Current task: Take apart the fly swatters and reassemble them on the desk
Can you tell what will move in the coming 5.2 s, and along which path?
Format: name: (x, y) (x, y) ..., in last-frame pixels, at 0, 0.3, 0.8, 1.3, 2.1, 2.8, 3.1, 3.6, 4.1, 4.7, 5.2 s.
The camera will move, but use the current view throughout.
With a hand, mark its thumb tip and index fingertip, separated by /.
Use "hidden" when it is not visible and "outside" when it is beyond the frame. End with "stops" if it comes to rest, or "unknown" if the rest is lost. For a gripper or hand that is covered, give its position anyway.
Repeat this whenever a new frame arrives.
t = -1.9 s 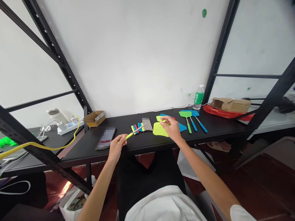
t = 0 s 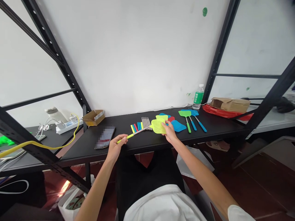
yellow swatter handle with metal shaft: (132, 135) (132, 135) (131, 135) (130, 135) (130, 137) (130, 137) (133, 136) (152, 133) (198, 118) (193, 121) (192, 120)
yellow swatter head: (158, 126) (158, 126) (157, 127) (157, 127) (157, 128) (156, 128) (159, 120) (168, 107) (192, 108) (184, 113) (184, 113)
left hand: (126, 138)/(127, 136) (127, 138)/(127, 136) (126, 138)/(124, 133) (126, 138)/(122, 135) (127, 140)/(125, 139) (128, 140)/(126, 138) (131, 139)/(132, 140) (147, 143)/(149, 146) (141, 142)/(140, 136) stops
right hand: (161, 123)/(164, 122) (161, 123)/(163, 121) (162, 122)/(162, 120) (161, 123)/(162, 120) (159, 125)/(160, 119) (157, 128)/(156, 124) (163, 121)/(161, 121) (151, 131)/(150, 133) (198, 121)/(196, 122) (192, 122)/(193, 121) (189, 120)/(189, 117)

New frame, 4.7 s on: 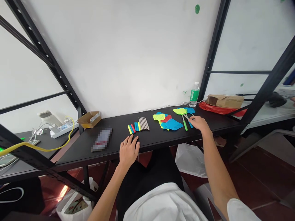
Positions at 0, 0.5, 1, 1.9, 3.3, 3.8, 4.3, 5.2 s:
yellow handle grip: (130, 130) (130, 130) (130, 130) (130, 130) (130, 131) (129, 136) (135, 138) (137, 138)
metal rod: (147, 123) (147, 123) (147, 123) (147, 123) (152, 125) (157, 122) (159, 123) (154, 128)
left hand: (138, 143)/(139, 137) (138, 143)/(139, 137) (138, 143)/(138, 137) (138, 143)/(138, 137) (133, 140)/(132, 135) (129, 141)/(129, 142) (129, 142)/(133, 138) (130, 142)/(133, 138)
right hand: (189, 120)/(190, 119) (185, 118)/(186, 116) (167, 127)/(174, 116) (160, 125)/(160, 117) (156, 131)/(156, 131) (156, 126)/(156, 128) (157, 124)/(153, 125) (154, 124)/(155, 127)

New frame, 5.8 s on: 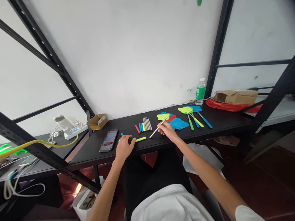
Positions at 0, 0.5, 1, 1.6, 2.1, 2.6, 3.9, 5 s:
blue handle grip: (122, 134) (128, 129) (140, 128) stops
left hand: (135, 138)/(133, 137) (140, 133)/(137, 128) (143, 130)/(144, 126) (141, 140)/(141, 138) (136, 142)/(138, 140) stops

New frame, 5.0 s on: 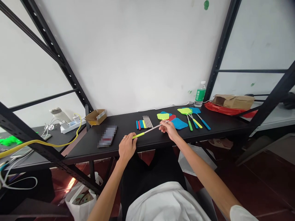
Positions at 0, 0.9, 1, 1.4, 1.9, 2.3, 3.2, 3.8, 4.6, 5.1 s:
metal rod: (155, 128) (155, 127) (154, 127) (153, 126) (153, 128) (153, 127) (152, 128) (153, 129) (149, 128) (149, 128)
right hand: (161, 122)/(161, 124) (160, 123)/(160, 124) (160, 123)/(161, 122) (162, 121)/(159, 122) (159, 124)/(156, 126) (159, 124)/(157, 124) (158, 126)/(157, 127) (157, 127)/(157, 129) (156, 124)/(159, 126) (158, 123)/(161, 118)

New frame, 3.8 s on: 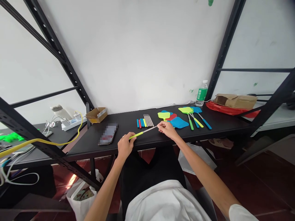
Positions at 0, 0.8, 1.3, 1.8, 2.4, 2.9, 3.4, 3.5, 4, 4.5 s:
yellow swatter head: (164, 115) (164, 115) (162, 112) (159, 120) (153, 126) (154, 116) (159, 117) (160, 116) (161, 123) (166, 119)
metal rod: (153, 128) (149, 126) (149, 126) (148, 127) (146, 129) (149, 126) (148, 127) (148, 127) (148, 128) (150, 126)
right hand: (158, 126)/(158, 128) (157, 123)/(159, 124) (158, 122)/(161, 117) (164, 116)/(165, 114) (159, 122)/(155, 120) (158, 120)/(159, 121) (161, 121)/(167, 110) (161, 122)/(167, 110) (163, 125)/(164, 121) (167, 121)/(167, 119)

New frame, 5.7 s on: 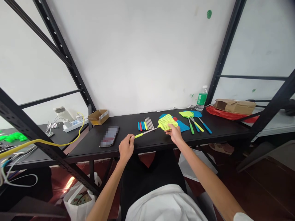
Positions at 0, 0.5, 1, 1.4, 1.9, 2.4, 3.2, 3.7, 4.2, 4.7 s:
yellow swatter head: (167, 122) (167, 122) (168, 123) (167, 124) (166, 125) (165, 126) (163, 123) (162, 122) (159, 120) (158, 118)
yellow handle grip: (138, 136) (138, 135) (137, 137) (136, 138) (136, 138) (136, 139) (134, 137) (135, 137) (133, 136) (132, 135)
metal rod: (150, 131) (150, 130) (151, 130) (151, 132) (150, 132) (149, 133) (147, 130) (146, 129) (145, 128) (144, 126)
right hand: (167, 125)/(168, 124) (167, 124)/(167, 124) (169, 124)/(171, 118) (169, 123)/(170, 120) (168, 122)/(169, 120) (166, 123)/(166, 122) (163, 124)/(164, 123) (161, 127)/(163, 122) (160, 129)/(163, 120) (160, 129)/(164, 118)

